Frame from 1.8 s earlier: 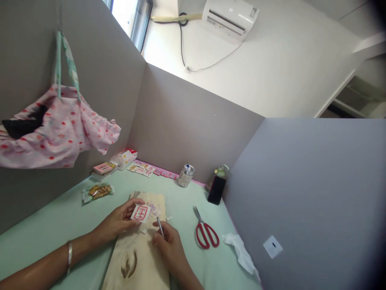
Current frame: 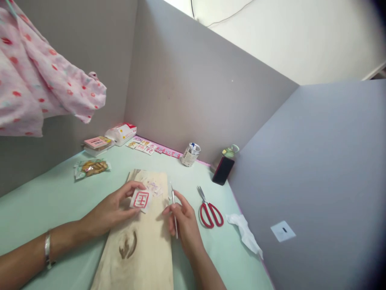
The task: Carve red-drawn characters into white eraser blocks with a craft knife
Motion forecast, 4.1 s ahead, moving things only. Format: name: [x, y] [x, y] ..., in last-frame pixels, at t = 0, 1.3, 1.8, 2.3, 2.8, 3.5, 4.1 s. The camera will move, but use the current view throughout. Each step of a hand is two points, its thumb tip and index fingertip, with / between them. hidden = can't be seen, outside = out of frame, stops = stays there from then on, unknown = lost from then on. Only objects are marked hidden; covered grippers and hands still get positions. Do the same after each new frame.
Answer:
white eraser block with red character: [140, 200] [141, 215] [141, 215] [141, 215] stops
silver craft knife: [175, 213] [171, 235] [169, 236] [168, 233] [168, 234] [168, 235] [167, 237]
left hand: [140, 207]/[142, 192] [137, 221]/[147, 203] [137, 221]/[147, 202] [138, 219]/[147, 201] [140, 217]/[147, 202] stops
right hand: [169, 200]/[168, 192] [155, 220]/[154, 223] [154, 221]/[151, 222] [156, 220]/[153, 222] [156, 223]/[153, 223] [155, 224]/[152, 222] [155, 226]/[151, 226]

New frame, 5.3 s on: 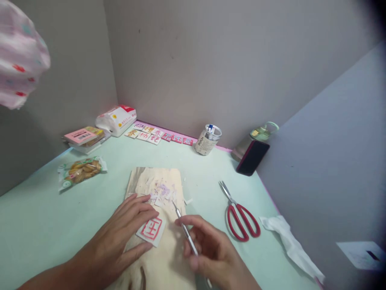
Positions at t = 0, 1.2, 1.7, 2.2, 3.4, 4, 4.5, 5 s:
silver craft knife: [191, 242] [173, 232] [171, 236] [171, 238] [170, 242] [175, 234] [171, 236] [170, 242]
right hand: [190, 268]/[179, 224] [187, 232]/[174, 236] [182, 236]/[171, 242] [180, 238]/[170, 242] [182, 241]/[171, 249] [185, 233]/[174, 237] [182, 237]/[173, 244] [182, 245]/[172, 250]

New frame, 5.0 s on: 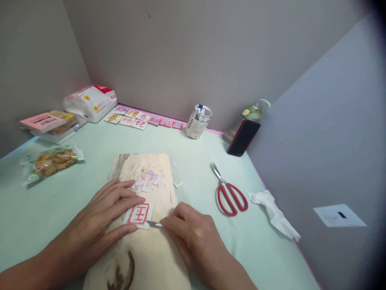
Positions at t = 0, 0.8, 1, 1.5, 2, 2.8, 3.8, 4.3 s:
white eraser block with red character: [138, 214] [138, 214] [138, 215] [138, 214] [139, 214] [137, 221] [141, 224] [139, 224]
silver craft knife: [159, 225] [159, 218] [159, 220] [160, 218] [161, 218] [190, 232] [171, 263] [169, 266]
left hand: [135, 221]/[143, 202] [133, 221]/[142, 203] [132, 221]/[142, 203] [132, 221]/[142, 202] [131, 222]/[142, 202] [122, 228]/[147, 204] [126, 227]/[144, 204] [125, 228]/[144, 204]
right hand: [171, 226]/[161, 231] [178, 215]/[166, 229] [175, 216]/[164, 226] [179, 214]/[166, 224] [179, 215]/[165, 222] [178, 213]/[178, 204] [152, 243]/[143, 253] [149, 242]/[137, 250]

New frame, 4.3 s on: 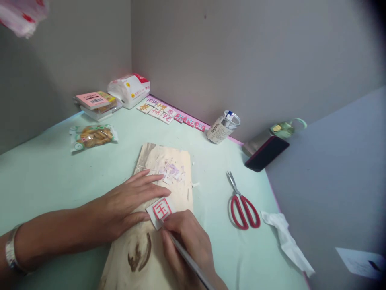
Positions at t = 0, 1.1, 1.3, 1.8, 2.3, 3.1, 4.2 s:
silver craft knife: [188, 258] [193, 261] [195, 261] [198, 262] [200, 260] [199, 268] [201, 263]
left hand: [146, 211]/[167, 194] [145, 211]/[165, 194] [146, 210]/[165, 193] [146, 210]/[166, 193] [146, 210]/[166, 193] [146, 215]/[163, 193] [156, 213]/[160, 225]
right hand: [169, 230]/[161, 234] [173, 234]/[168, 243] [174, 235]/[169, 245] [176, 236]/[176, 251] [177, 236]/[176, 250] [180, 238]/[180, 252] [180, 234]/[183, 249]

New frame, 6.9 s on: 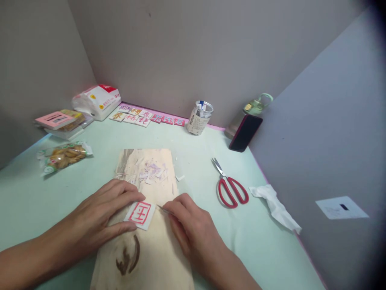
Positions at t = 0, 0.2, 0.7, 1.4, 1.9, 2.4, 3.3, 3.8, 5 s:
white eraser block with red character: [140, 214] [140, 214] [142, 213] [142, 214] [142, 213] [142, 212] [143, 212] [144, 210] [147, 202]
silver craft knife: [163, 208] [160, 209] [159, 207] [159, 212] [157, 218] [157, 220] [157, 223] [188, 191] [186, 223]
left hand: [132, 219]/[144, 201] [136, 218]/[145, 201] [139, 218]/[146, 201] [140, 219]/[145, 202] [141, 218]/[146, 201] [141, 218]/[146, 201] [141, 218]/[146, 201] [135, 209]/[142, 194] unknown
right hand: [175, 215]/[162, 213] [175, 217]/[161, 216] [175, 212]/[165, 217] [178, 218]/[166, 226] [171, 224]/[160, 229] [171, 224]/[160, 231] [168, 227]/[160, 236] [189, 194]/[180, 189] [189, 190]/[182, 186]

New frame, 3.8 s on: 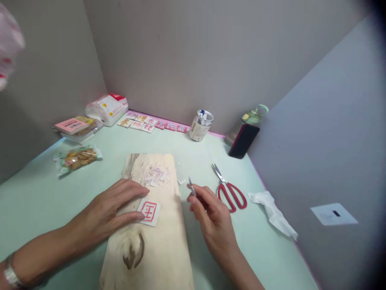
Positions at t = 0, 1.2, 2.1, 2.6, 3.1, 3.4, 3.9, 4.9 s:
white eraser block with red character: [148, 212] [151, 204] [151, 204] [151, 204] [161, 202] [165, 210] [173, 210] [168, 218]
silver craft knife: [193, 190] [190, 220] [190, 225] hidden hidden hidden hidden hidden
right hand: [191, 197]/[183, 192] [191, 194]/[184, 190] [190, 195]/[184, 192] [153, 231]/[155, 196] [168, 223]/[168, 196] [167, 245]/[186, 230] [164, 242]/[172, 195] [154, 253]/[163, 205]

